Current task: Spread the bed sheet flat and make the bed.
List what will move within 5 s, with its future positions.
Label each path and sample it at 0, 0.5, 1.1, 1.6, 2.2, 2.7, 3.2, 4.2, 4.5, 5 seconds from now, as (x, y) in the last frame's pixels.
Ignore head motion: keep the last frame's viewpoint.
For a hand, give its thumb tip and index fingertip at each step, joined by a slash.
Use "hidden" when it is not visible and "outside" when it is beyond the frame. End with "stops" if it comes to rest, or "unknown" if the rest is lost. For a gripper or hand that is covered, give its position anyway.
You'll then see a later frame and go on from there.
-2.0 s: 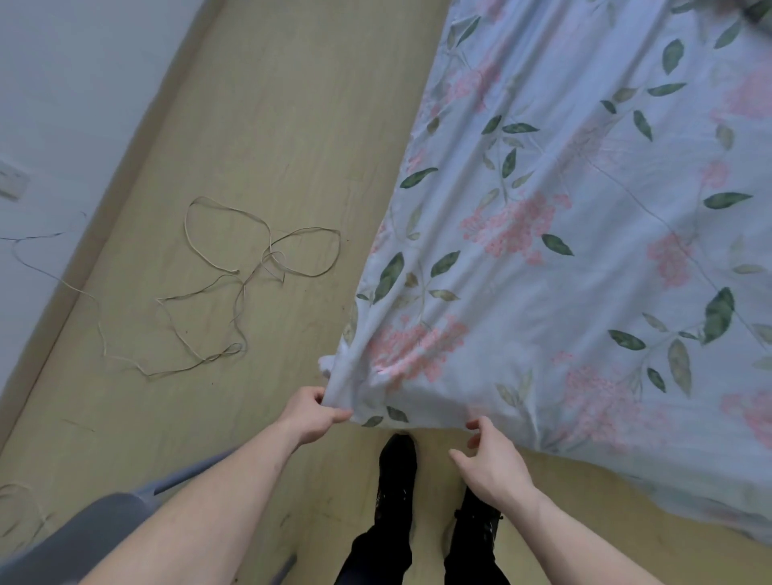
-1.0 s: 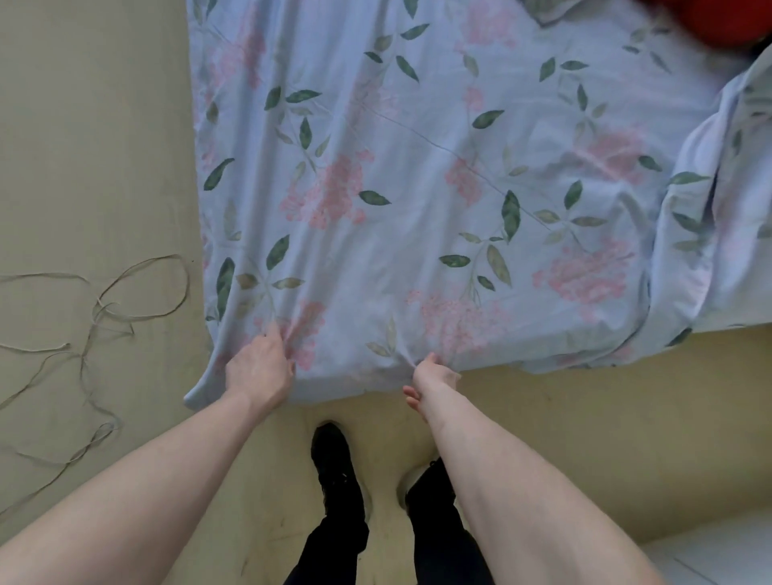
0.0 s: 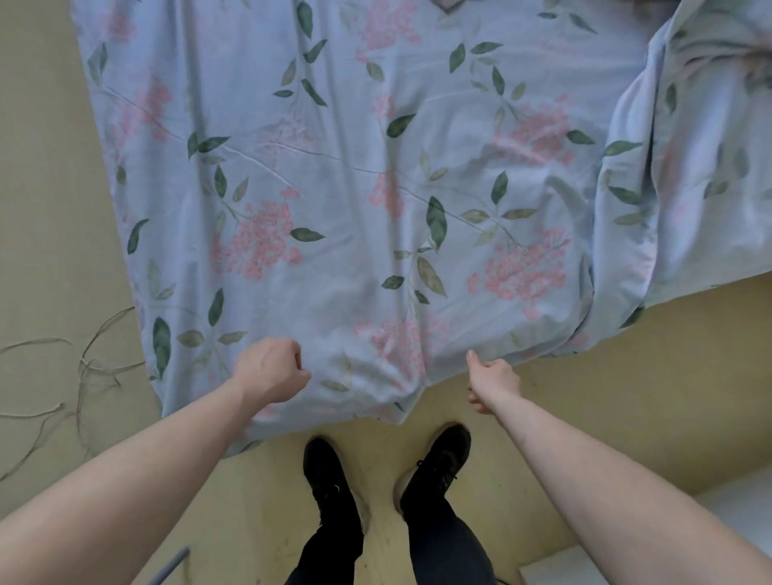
floral bed sheet: (386, 205) (441, 179) (538, 145) (579, 113) outside outside outside outside outside outside
left hand: (299, 369)/(291, 371) (412, 325)/(409, 330) (504, 302)/(506, 303) (579, 260)/(580, 263) (728, 288)/(680, 255) outside outside outside outside outside
right hand: (471, 351)/(473, 378) (506, 346)/(502, 358) (603, 331)/(613, 328) (621, 284)/(640, 291) outside/(771, 244) outside outside outside outside outside

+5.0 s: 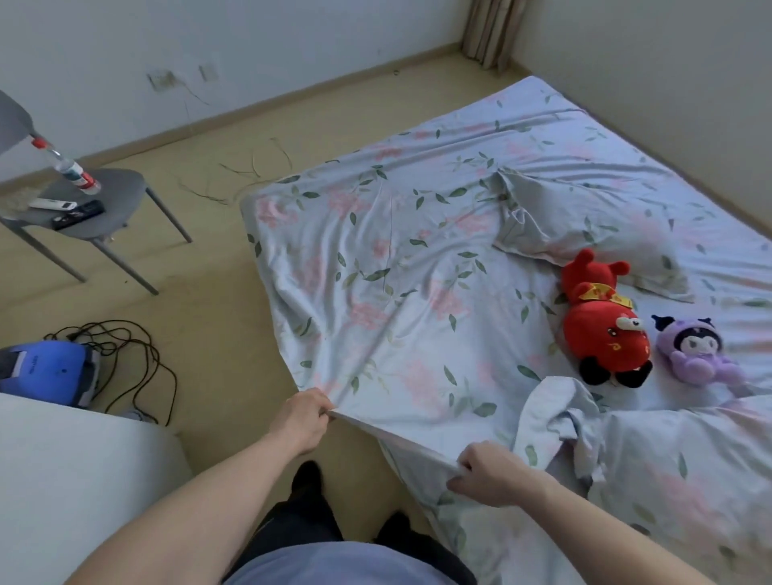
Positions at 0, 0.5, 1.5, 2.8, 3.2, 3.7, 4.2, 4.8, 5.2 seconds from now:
floral bed sheet: (482, 289) (558, 340) (613, 362) outside outside outside outside outside outside
left hand: (323, 408)/(333, 412) (427, 466)/(432, 467) (360, 470)/(360, 477) outside outside outside outside outside outside
right hand: (453, 480)/(483, 480) (486, 528)/(500, 522) outside outside outside outside outside outside outside

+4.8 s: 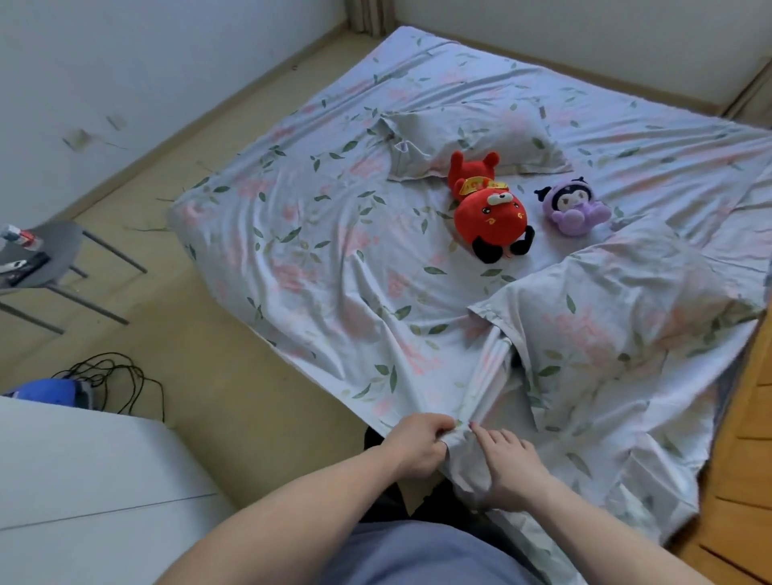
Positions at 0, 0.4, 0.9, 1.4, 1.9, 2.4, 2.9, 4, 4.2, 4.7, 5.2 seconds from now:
floral bed sheet: (422, 265) (465, 257) (495, 244) (533, 271) (576, 368) (584, 426) (583, 289) (583, 289) (583, 289) (611, 358) (618, 402)
floral pillow: (621, 314) (621, 314) (621, 314) (621, 314) (621, 314) (621, 314) (589, 329) (502, 214) (505, 222) stops
left hand: (450, 438)/(447, 445) (458, 407)/(447, 422) (468, 451)/(448, 460) (520, 427)/(516, 428) (554, 428)/(557, 428) (546, 414)/(545, 402) (569, 331)/(541, 308) (490, 226)/(489, 203) (524, 278)/(540, 269) (551, 382)/(575, 400) (591, 411)/(589, 407)
right hand: (471, 495)/(474, 420) (451, 441)/(490, 404) (565, 448)/(569, 474) (577, 541)/(581, 543) (565, 498)/(573, 510) (538, 485)/(560, 504) (591, 374)/(613, 411) (560, 339)/(585, 339) (551, 409)/(573, 417) (519, 463)/(535, 465) (536, 518)/(533, 512)

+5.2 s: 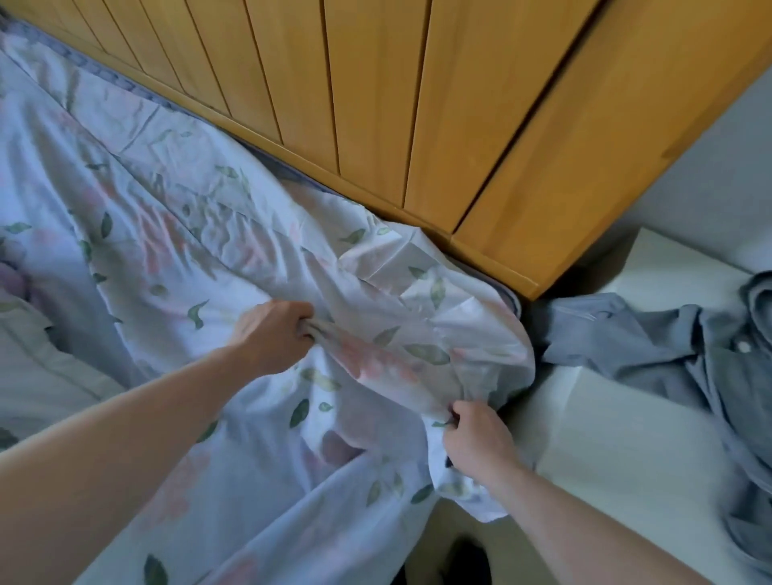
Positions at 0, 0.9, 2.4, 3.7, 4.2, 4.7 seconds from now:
floral bed sheet: (241, 326) (384, 361) (448, 346) (398, 363) (329, 344) (329, 376)
left hand: (302, 331)/(295, 334) (412, 264)/(412, 246) (515, 288)/(507, 293) (472, 270)/(458, 280) (448, 434)/(426, 418) (442, 452)/(437, 460)
right hand: (460, 427)/(454, 432) (540, 328)/(553, 335) (534, 333)/(542, 338) (482, 412)/(485, 411) (459, 469)/(449, 484) (463, 489)/(456, 514)

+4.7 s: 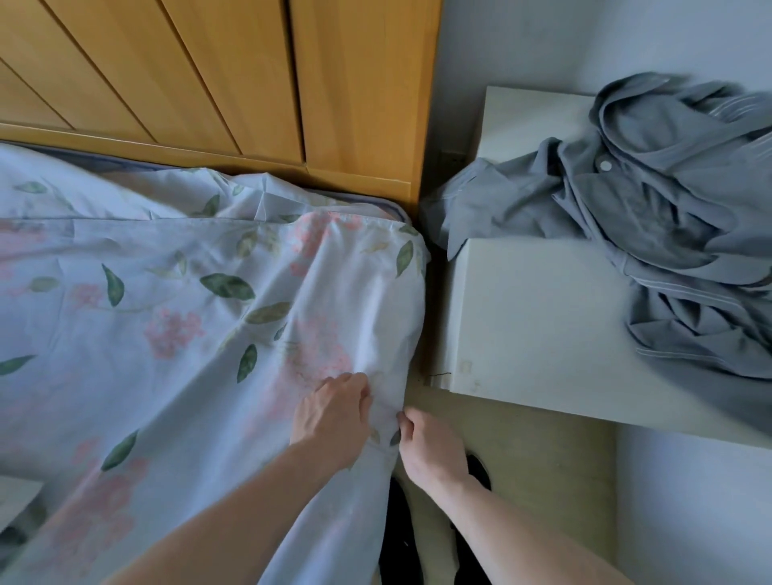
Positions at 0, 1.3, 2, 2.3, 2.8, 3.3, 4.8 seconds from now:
floral bed sheet: (193, 362) (147, 486) (111, 582) outside outside outside outside
left hand: (366, 387)/(364, 397) (315, 565)/(313, 576) outside outside outside outside outside
right hand: (405, 412)/(405, 437) (373, 543)/(373, 573) outside outside outside outside outside

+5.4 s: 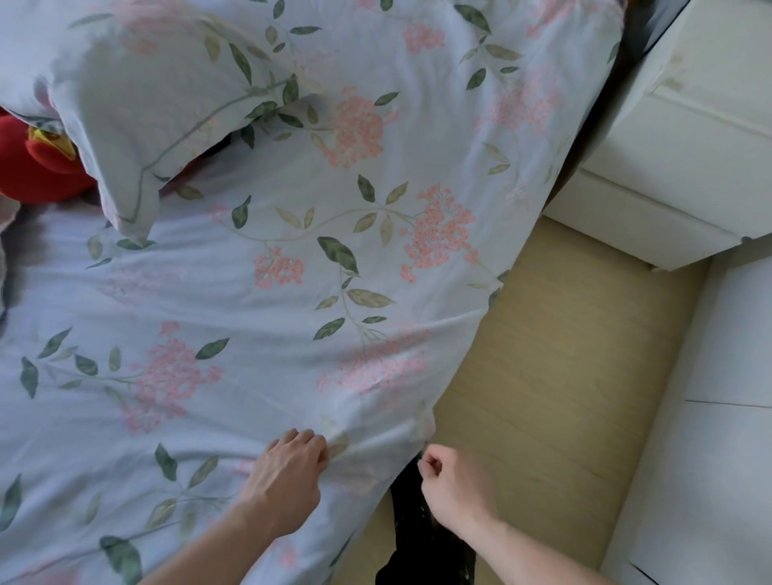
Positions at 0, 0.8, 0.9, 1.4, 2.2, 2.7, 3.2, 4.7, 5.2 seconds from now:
floral bed sheet: (277, 302) (223, 374) (209, 391) (179, 424) (157, 448) (143, 453) (126, 495) outside outside
left hand: (320, 450)/(322, 459) (292, 559)/(272, 531) (289, 561)/(272, 541) (243, 565)/(234, 556) outside outside outside outside outside
right hand: (427, 463)/(436, 477) (334, 531)/(354, 533) (320, 528)/(339, 538) (324, 583)/outside outside outside outside outside outside

